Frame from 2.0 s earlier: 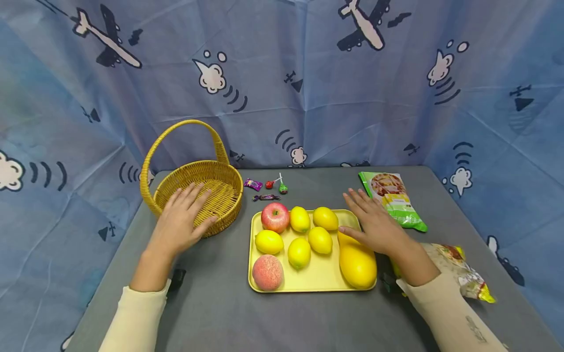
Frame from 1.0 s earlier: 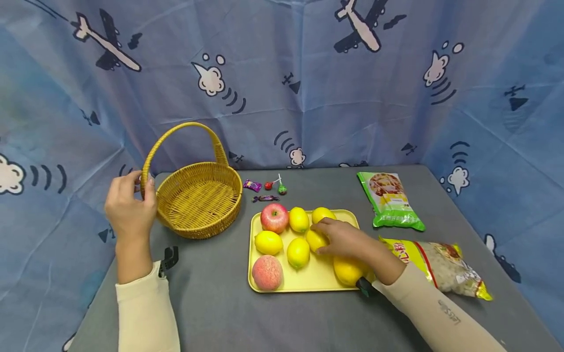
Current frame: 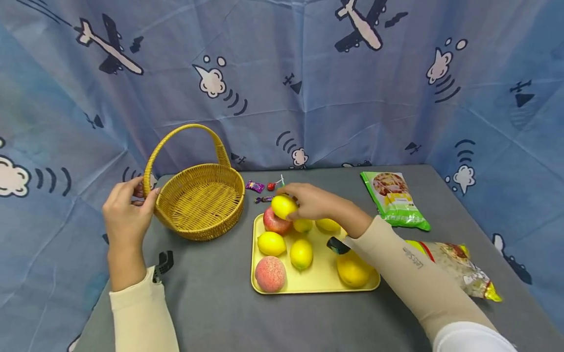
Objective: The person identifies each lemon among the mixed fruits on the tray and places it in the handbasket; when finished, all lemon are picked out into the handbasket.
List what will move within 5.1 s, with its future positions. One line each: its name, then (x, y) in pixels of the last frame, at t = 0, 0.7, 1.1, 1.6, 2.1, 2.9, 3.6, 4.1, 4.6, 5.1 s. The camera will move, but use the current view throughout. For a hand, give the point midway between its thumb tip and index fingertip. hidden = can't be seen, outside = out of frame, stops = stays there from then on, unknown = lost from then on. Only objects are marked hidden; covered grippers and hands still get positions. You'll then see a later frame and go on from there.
yellow lemon: (284, 206) (237, 195) (230, 196) (182, 206) stops
yellow lemon: (328, 224) (328, 224) (328, 224) (328, 224) (328, 224) (324, 220) (314, 208) (283, 199) (259, 189) (225, 197)
right hand: (291, 207) (244, 195) (238, 196) (251, 200) (291, 216) (332, 218) (322, 208) (291, 199) (267, 189) (233, 196)

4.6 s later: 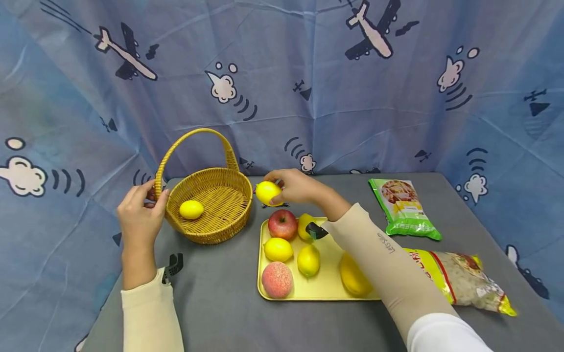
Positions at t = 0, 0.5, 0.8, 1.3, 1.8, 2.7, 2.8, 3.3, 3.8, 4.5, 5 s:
yellow lemon: (269, 194) (234, 200) (233, 204) (218, 207) stops
right hand: (276, 194) (242, 200) (240, 202) (258, 200) (293, 217) (311, 260) (313, 261) (316, 266) stops

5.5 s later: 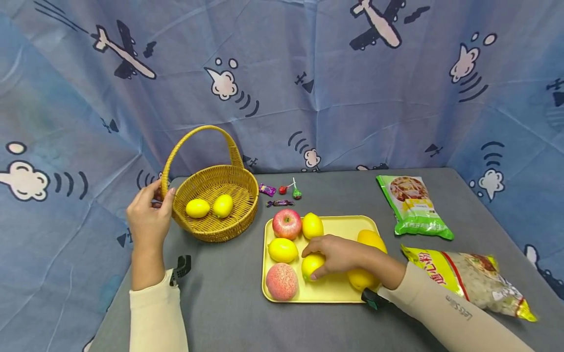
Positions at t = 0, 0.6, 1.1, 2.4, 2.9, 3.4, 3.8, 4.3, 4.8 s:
yellow lemon: (313, 267) (314, 251) (292, 213) (238, 213) stops
right hand: (317, 267) (316, 251) (294, 213) (266, 207) (295, 221) (321, 226) stops

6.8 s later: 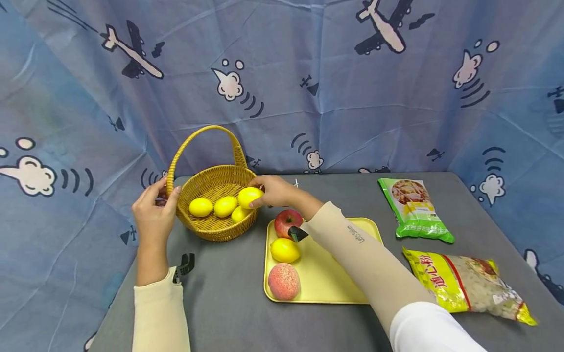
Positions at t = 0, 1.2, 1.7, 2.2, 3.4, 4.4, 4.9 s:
right hand: (258, 197) (284, 201) (294, 220) (289, 238) (289, 245) (291, 245) (292, 251)

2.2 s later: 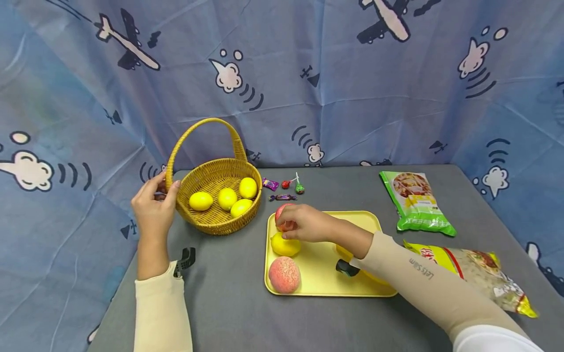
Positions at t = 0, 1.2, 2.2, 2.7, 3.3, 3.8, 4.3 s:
yellow lemon: (285, 245) (285, 246) (286, 247) (284, 247) (282, 247) (263, 222) (227, 204)
right hand: (290, 233) (289, 240) (291, 239) (293, 245) (291, 245) (274, 221) (239, 204)

